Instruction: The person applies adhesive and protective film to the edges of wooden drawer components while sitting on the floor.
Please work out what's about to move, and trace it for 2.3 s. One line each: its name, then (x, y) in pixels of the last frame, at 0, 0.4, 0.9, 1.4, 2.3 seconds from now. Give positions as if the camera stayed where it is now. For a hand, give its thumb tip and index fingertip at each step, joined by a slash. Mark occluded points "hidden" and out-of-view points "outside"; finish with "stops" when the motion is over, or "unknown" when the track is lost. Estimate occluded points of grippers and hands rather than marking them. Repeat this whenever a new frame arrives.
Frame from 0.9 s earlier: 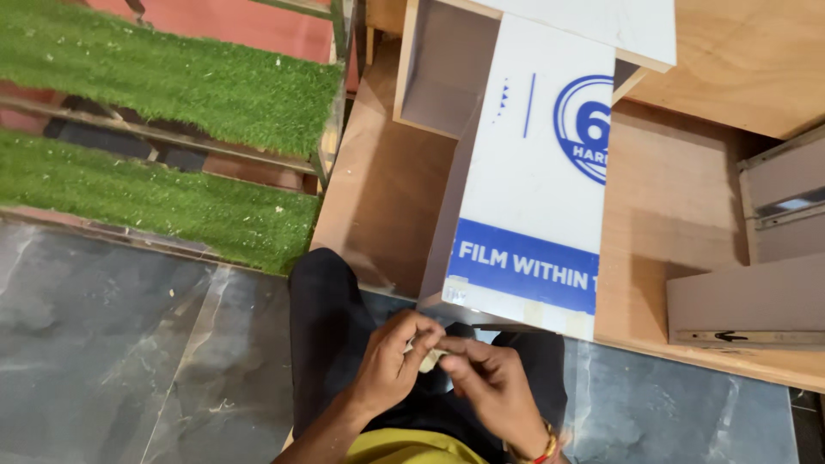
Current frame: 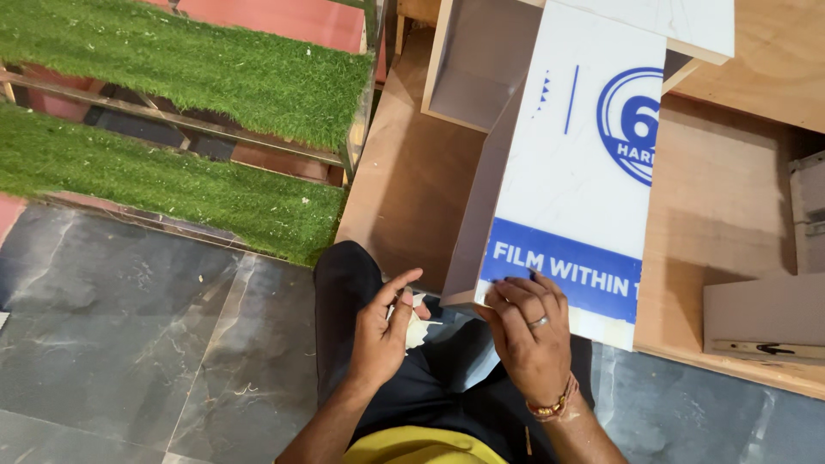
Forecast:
small white glue bottle: (414, 327) (418, 327) (412, 317) (415, 287) (512, 344)
left hand: (411, 296)/(421, 274) (415, 296)/(425, 275) (406, 287)/(419, 275) (417, 297)/(414, 260) (521, 311)/(537, 287)
right hand: (478, 305)/(488, 285) (481, 303)/(495, 302) (485, 315)/(494, 331) (482, 324)/(474, 303) (561, 331)/(582, 302)

